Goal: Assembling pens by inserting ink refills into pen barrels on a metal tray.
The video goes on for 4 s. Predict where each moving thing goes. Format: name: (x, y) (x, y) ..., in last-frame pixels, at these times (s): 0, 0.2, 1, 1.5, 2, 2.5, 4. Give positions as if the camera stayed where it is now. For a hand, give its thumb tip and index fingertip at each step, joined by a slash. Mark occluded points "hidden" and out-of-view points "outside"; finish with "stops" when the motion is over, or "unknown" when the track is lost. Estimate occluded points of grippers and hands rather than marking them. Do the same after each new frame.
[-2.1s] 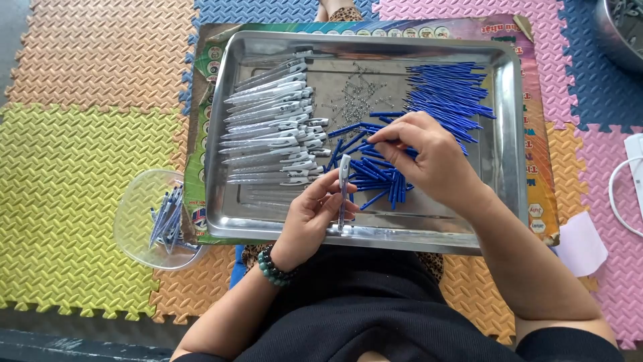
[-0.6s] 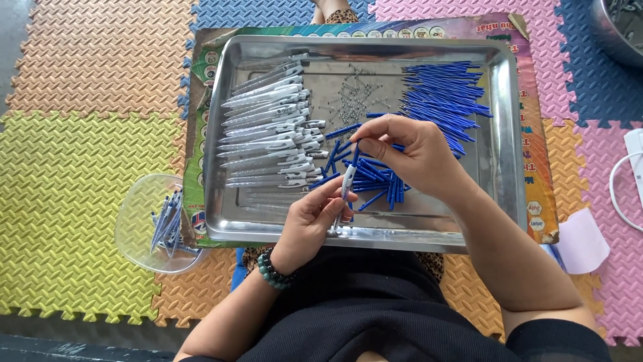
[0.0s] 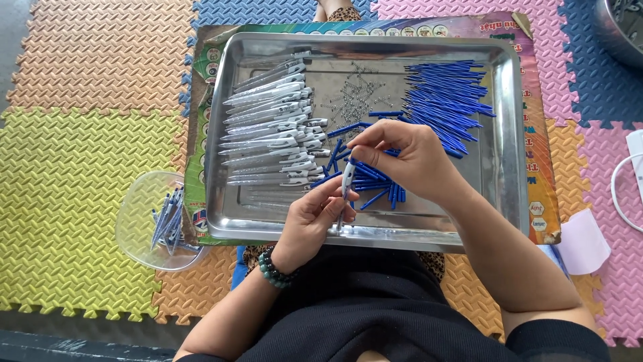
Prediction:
right hand: (356, 153)/(351, 147) (360, 148)/(350, 146) (354, 153)/(349, 156) (354, 156)/(349, 156) (351, 157)/(355, 158) (353, 157)/(358, 159) (356, 149)/(352, 156)

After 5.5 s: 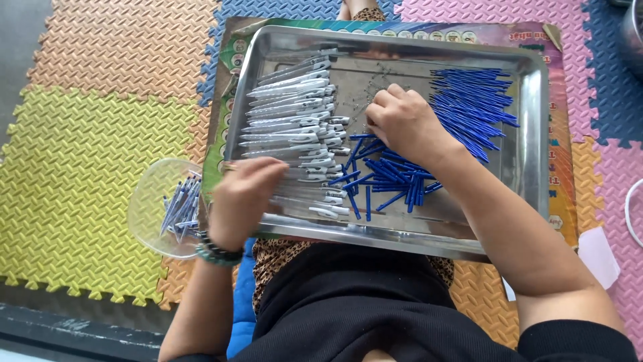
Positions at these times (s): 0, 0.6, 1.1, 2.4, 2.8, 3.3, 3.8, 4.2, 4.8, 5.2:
clear pen barrel with white clip: hidden (293, 178) (361, 184) (355, 200) (351, 188) (355, 186) (362, 187) (359, 191) (350, 180) (351, 181)
clear pen barrel with white clip: hidden hidden (356, 178) (370, 198) stops
thin blue ink refill: hidden hidden hidden hidden hidden (417, 128) (401, 147) (374, 167) hidden hidden
left hand: (279, 174)/(288, 167) (284, 180)/(293, 169) (361, 192)/(361, 173) (357, 210)/(362, 183) (357, 198)/(358, 171) (359, 192)/(358, 162) (364, 196)/(364, 166) (363, 202)/(365, 174) (351, 186)/(349, 158) (352, 189)/(350, 160)
right hand: (370, 125)/(378, 119) (411, 147)/(407, 138) (381, 159)/(389, 148) (373, 166)/(373, 155) (415, 127)/(412, 126) (420, 127)/(415, 127) (423, 133)/(408, 136) (389, 168)/(365, 162) (394, 170)/(397, 163) (407, 135)/(398, 132)

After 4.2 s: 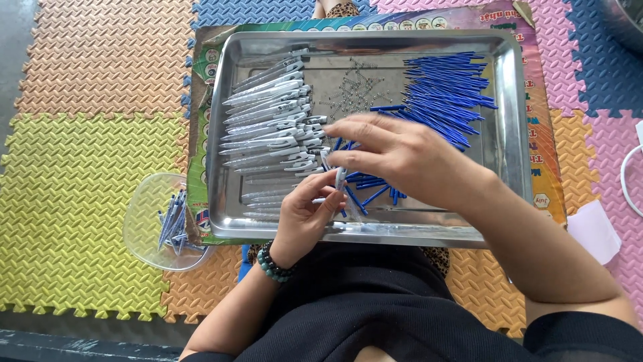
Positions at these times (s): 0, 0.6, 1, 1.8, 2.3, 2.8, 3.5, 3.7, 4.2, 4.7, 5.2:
clear pen barrel with white clip: (338, 189) (329, 178) (330, 179) (341, 186) (339, 185) (339, 182) (341, 183) (342, 180) (342, 181) (332, 177) (123, 197)
short blue pen plunger: hidden hidden (352, 138) (359, 151) (356, 150) (354, 153) (356, 154) hidden hidden hidden hidden
left hand: (342, 200)/(342, 171) (330, 185)/(326, 157) (331, 187)/(328, 158) (342, 193)/(342, 165) (341, 193)/(341, 165) (340, 193)/(340, 169) (341, 193)/(343, 174) (342, 193)/(342, 172) (338, 191)/(344, 171) (332, 192)/(331, 162) (120, 206)/(116, 195)
right hand: (360, 164)/(335, 160) (375, 164)/(378, 157) (377, 129)/(368, 127) (364, 142)/(363, 133) (363, 143)/(356, 136) (359, 151)/(353, 154) (360, 153)/(357, 155) (359, 149)/(362, 156) (362, 152)/(355, 152) (363, 136)/(355, 129) (354, 137)/(353, 134)

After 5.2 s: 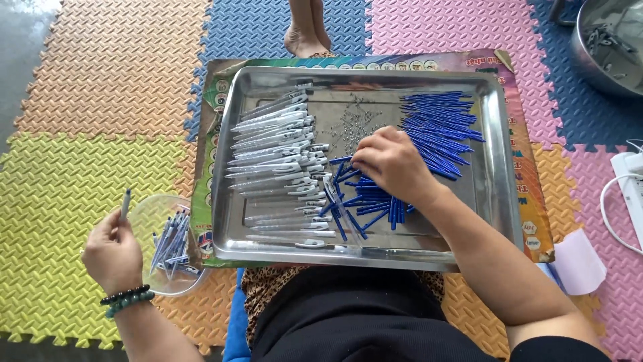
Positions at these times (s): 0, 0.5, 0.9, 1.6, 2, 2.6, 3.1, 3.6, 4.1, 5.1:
clear pen barrel with white clip: (340, 206) (340, 206) (357, 213) (346, 211) (343, 208) (340, 204) (346, 206) (344, 210) (321, 199) (332, 196)
left hand: (120, 222)/(117, 211) (303, 202)/(306, 186) (350, 208)/(345, 178) (341, 219)/(338, 187) (338, 219)/(336, 185) (335, 221)/(327, 178) (336, 224)/(339, 183) (335, 223)/(341, 185) (317, 208)/(309, 174) (324, 212)/(324, 179)
right hand: (355, 164)/(355, 160) (351, 165)/(360, 162) (351, 161)/(346, 157) (356, 153)/(346, 140) (356, 158)/(351, 156) (354, 158)/(348, 150) (347, 179)/(344, 166) (348, 184)/(344, 177) (352, 188)/(350, 183) (428, 135)/(430, 134)

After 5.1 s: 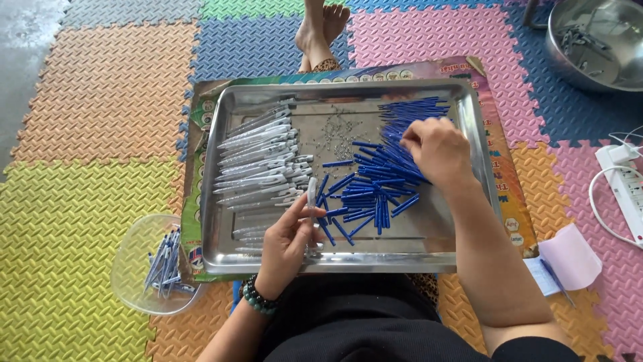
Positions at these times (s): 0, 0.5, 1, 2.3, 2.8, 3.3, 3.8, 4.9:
clear pen barrel with white clip: (311, 206) (319, 209) (329, 214) (320, 211) (328, 214) (329, 214) (327, 211) (323, 209)
thin blue ink refill: (404, 140) (348, 170) (348, 184) hidden hidden hidden hidden hidden
left hand: (309, 223)/(307, 190) (312, 227)/(317, 196) (319, 232)/(328, 202) (313, 223)/(320, 195) (321, 229)/(327, 198) (322, 229)/(330, 200) (320, 227)/(327, 200) (318, 226)/(322, 199)
right hand: (407, 143)/(409, 142) (360, 162)/(351, 165) (353, 169)/(342, 173) (351, 178)/(344, 176) (356, 171)/(352, 162) (355, 174)/(348, 168) (345, 182)/(340, 181) (351, 172)/(347, 166)

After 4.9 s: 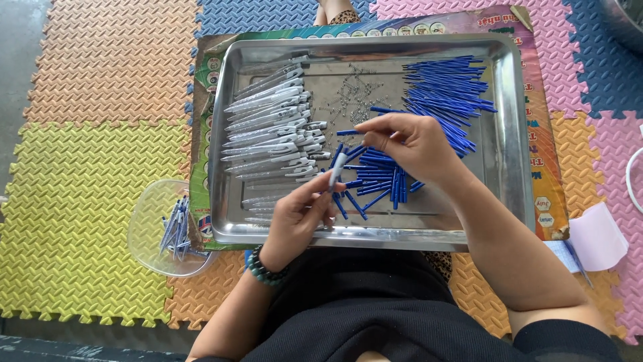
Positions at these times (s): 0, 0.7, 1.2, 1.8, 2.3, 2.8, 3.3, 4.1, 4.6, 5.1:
clear pen barrel with white clip: hidden hidden (289, 198) (338, 183) (341, 183) (310, 170) (275, 150) (294, 195) (291, 192) (287, 193)
thin blue ink refill: hidden hidden hidden hidden hidden hidden (437, 118) (488, 85) (489, 218) (491, 346)
left hand: (327, 197)/(332, 168) (141, 198)/(133, 180) (286, 204)/(287, 193) (335, 194)/(338, 177) (338, 196)/(339, 179) (308, 180)/(314, 170) (274, 160)/(282, 157) (290, 206)/(289, 204) (285, 204)/(288, 196) (282, 207)/(286, 200)
right hand: (365, 138)/(360, 132) (357, 137)/(358, 140) (359, 141)/(354, 138) (348, 158)/(351, 150) (354, 163)/(354, 156) (402, 111)/(397, 107) (441, 127)/(444, 118) (455, 121)/(450, 96) unknown

